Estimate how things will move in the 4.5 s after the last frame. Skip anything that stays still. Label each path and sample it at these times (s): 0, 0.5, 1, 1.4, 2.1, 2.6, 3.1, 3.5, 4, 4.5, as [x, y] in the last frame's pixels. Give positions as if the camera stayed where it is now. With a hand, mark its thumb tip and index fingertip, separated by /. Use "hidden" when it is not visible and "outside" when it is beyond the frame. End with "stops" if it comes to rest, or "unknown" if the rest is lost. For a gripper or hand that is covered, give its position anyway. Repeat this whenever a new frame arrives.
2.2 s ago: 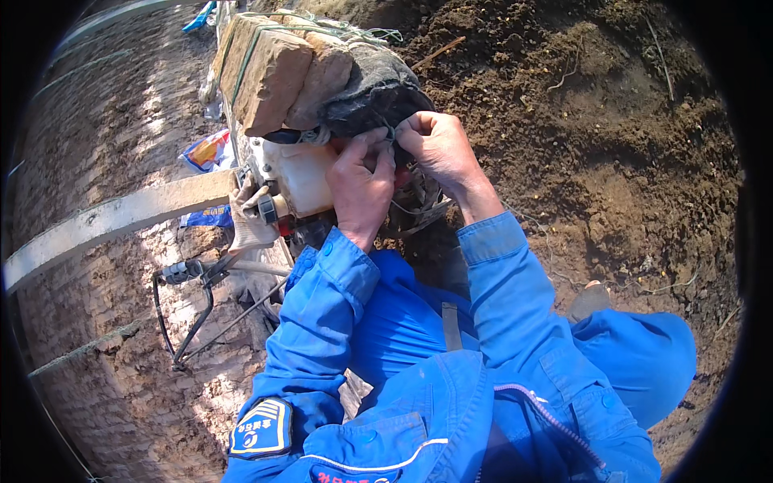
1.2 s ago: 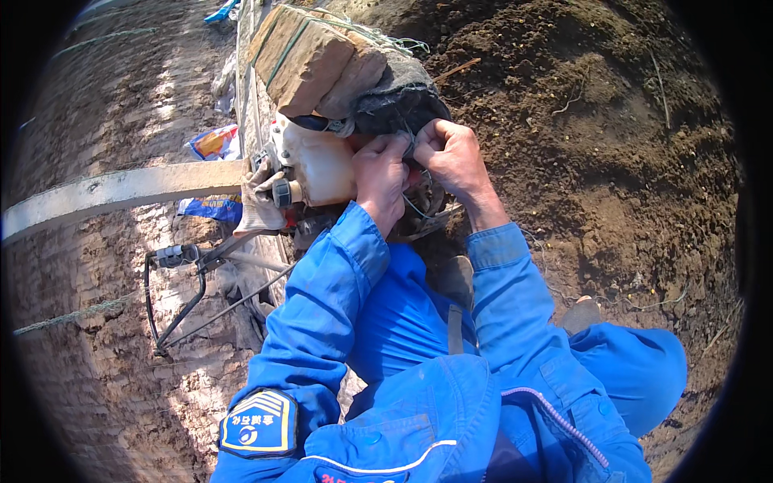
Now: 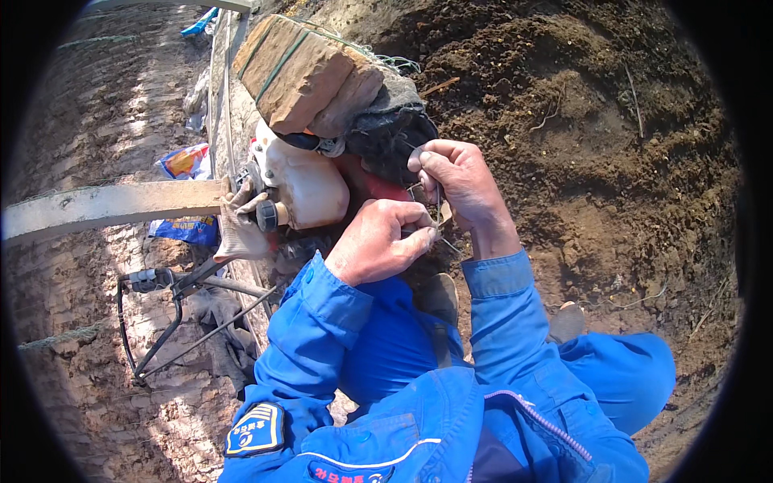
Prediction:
thin pale green string: [437, 205] [412, 137] [380, 141] [383, 160] [304, 77] [244, 21] [293, 82] [294, 79] [306, 83] [312, 76]
left hand: [430, 228]/[423, 231] [398, 150]/[395, 136] [389, 156]/[388, 149] [355, 115]/[315, 63] [347, 103]/[334, 97] [351, 95]/[336, 94] [355, 95]/[342, 91] [354, 96]/[339, 92] [361, 100]/[344, 93] [362, 99]/[347, 91]
right hand: [421, 161]/[411, 169] [421, 134]/[412, 152] [371, 123]/[378, 155] [367, 116]/[376, 150] [212, 47]/[256, 59] [200, 3]/[216, 11] [303, 48]/[304, 44] [317, 48]/[302, 46] [310, 47]/[311, 43] [319, 57]/[321, 42]

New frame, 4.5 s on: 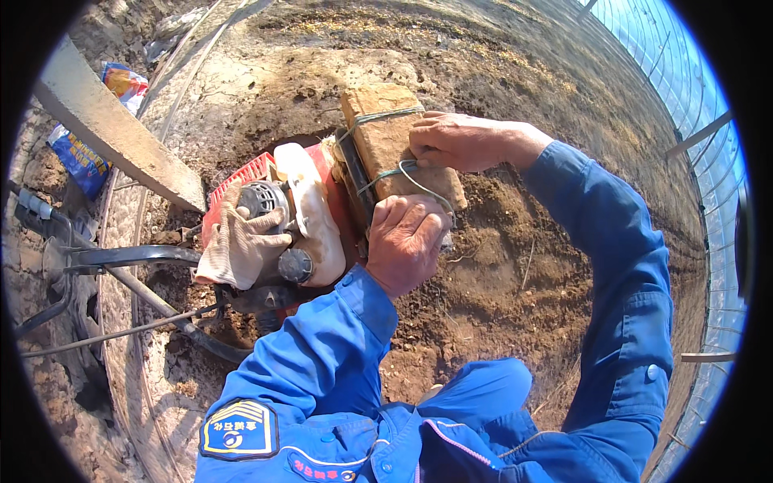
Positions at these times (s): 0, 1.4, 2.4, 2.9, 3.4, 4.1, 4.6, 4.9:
thin pale green string: [408, 176] [486, 250] [506, 265] [504, 257] [486, 269] [491, 283] [487, 287] [485, 290]
left hand: [441, 230]/[442, 222] [424, 217]/[411, 166] [450, 191]/[471, 151] [420, 209]/[410, 160] [418, 210]/[404, 158] [418, 212]/[408, 170] stops
right hand: [419, 165]/[425, 153] [525, 273]/[509, 284] [540, 237]/[519, 253] [536, 253]/[518, 270] [506, 300]/[497, 309] [493, 340]/[495, 341] [478, 359]/[489, 355] [473, 370]/[488, 366]

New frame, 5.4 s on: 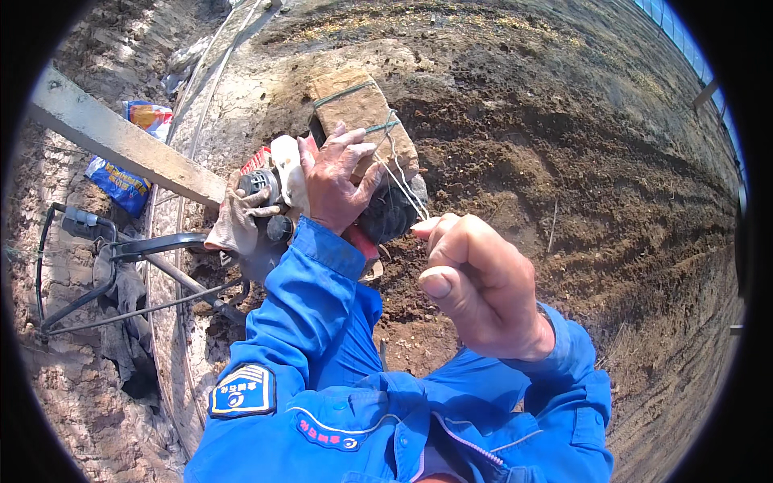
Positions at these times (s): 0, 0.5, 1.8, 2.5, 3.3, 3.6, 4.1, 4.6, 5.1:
thin pale green string: [405, 191] [450, 172] [390, 136] [367, 107] [361, 106] [363, 105] [361, 104] [360, 104] [361, 118]
left hand: [380, 165]/[370, 152] [373, 147]/[368, 146] [385, 146]/[377, 147] [386, 147]/[377, 144] [386, 146]/[378, 145] [386, 146]/[377, 143] [386, 144]/[377, 139] [384, 141]/[376, 140] [375, 137]/[370, 137]
right hand: [413, 288]/[434, 279] [520, 132]/[525, 147] [412, 124]/[412, 113] [354, 85]/[355, 79] [365, 94]/[362, 90] [364, 91]/[362, 84] [362, 93]/[362, 88] [374, 85]/[375, 81] [380, 83]/[388, 120]

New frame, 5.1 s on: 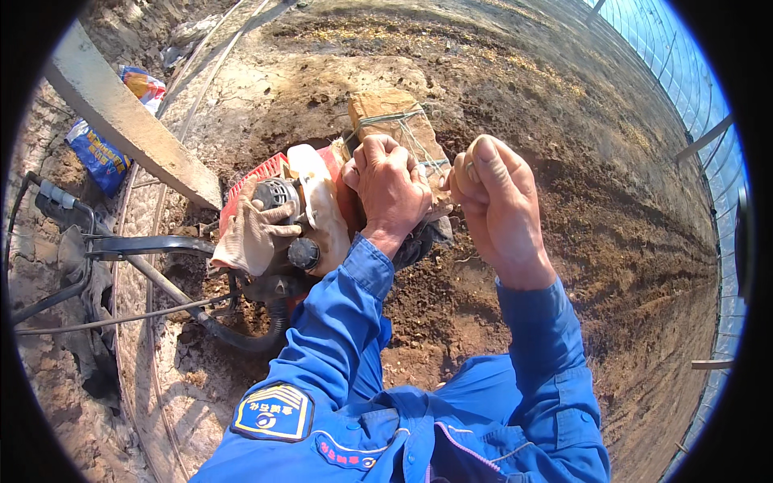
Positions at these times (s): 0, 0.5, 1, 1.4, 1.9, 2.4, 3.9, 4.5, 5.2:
thin pale green string: [423, 155] [461, 196] [460, 215] [462, 224] [471, 145] outside [406, 96] [352, 102] [372, 137]
left hand: [415, 170]/[411, 169] [445, 210]/[402, 142] [438, 206]/[393, 138] [437, 208]/[393, 138] [437, 224]/[396, 156] [408, 156]/[402, 150] [412, 178]/[406, 172] [379, 118]/[370, 115] [381, 109]/[382, 115]
right hand: [485, 139]/[479, 176] [521, 203]/[501, 228] [489, 261]/[479, 280] [491, 279]/[473, 288] [481, 234]/[499, 248] outside [414, 98]/[408, 96] [346, 86]/[346, 88] [372, 152]/[369, 153]

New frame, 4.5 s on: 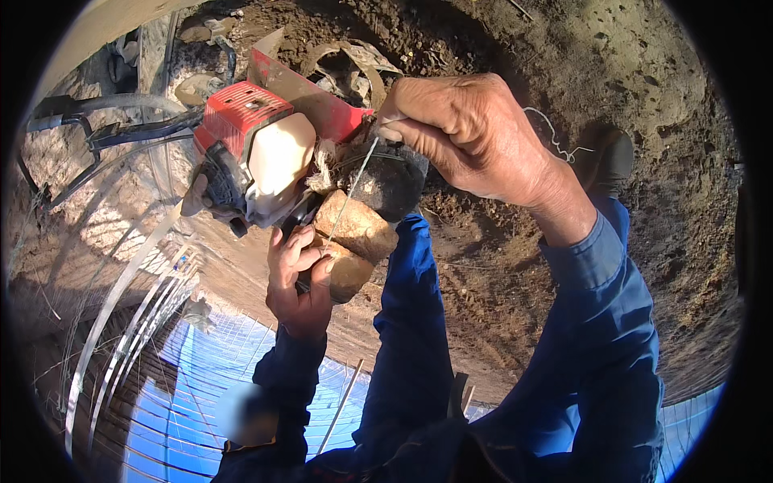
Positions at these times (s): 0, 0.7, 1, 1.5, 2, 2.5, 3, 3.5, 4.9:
thin pale green string: [360, 171] [379, 181] [368, 185] [362, 187] [383, 169] [390, 177] [387, 183] [391, 215] [349, 306]
left hand: [325, 256]/[320, 247] [335, 257]/[330, 259] [326, 253]/[326, 252] [331, 253]/[325, 250] [337, 255]/[332, 252] [341, 253]/[340, 249] [346, 240]/[343, 234] [369, 253]/[344, 224] [382, 247]/[333, 234]
right hand: [396, 128]/[403, 117] [406, 147]/[407, 138] [401, 164]/[397, 154] [393, 168]/[403, 163] [440, 141]/[443, 152] [413, 176]/[422, 187] [427, 224]/[408, 244] [412, 279]/[398, 303] [348, 350]/[379, 373]

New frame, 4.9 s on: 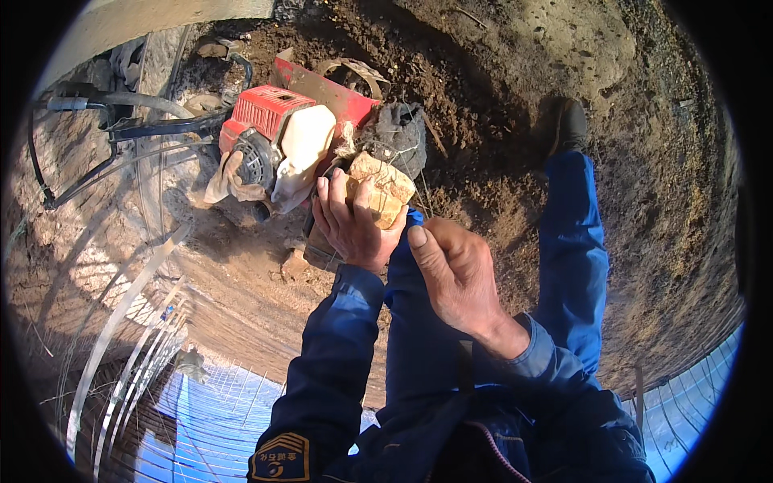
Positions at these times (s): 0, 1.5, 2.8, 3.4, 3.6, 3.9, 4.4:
thin pale green string: [405, 193] [399, 166] [458, 228] [409, 109] [411, 111] [442, 103] [400, 156]
left hand: [401, 200]/[366, 181] [391, 177]/[382, 157] [383, 155]/[380, 156] [378, 164]/[383, 164] [390, 166]/[394, 161] [399, 159]/[399, 156] [394, 170]/[392, 162]
right hand: [409, 230]/[433, 263] [395, 194]/[423, 228] [566, 275]/[515, 275] [532, 156]/[511, 90] [427, 142]/[398, 102] [409, 159]/[418, 154] [407, 147]/[412, 154]

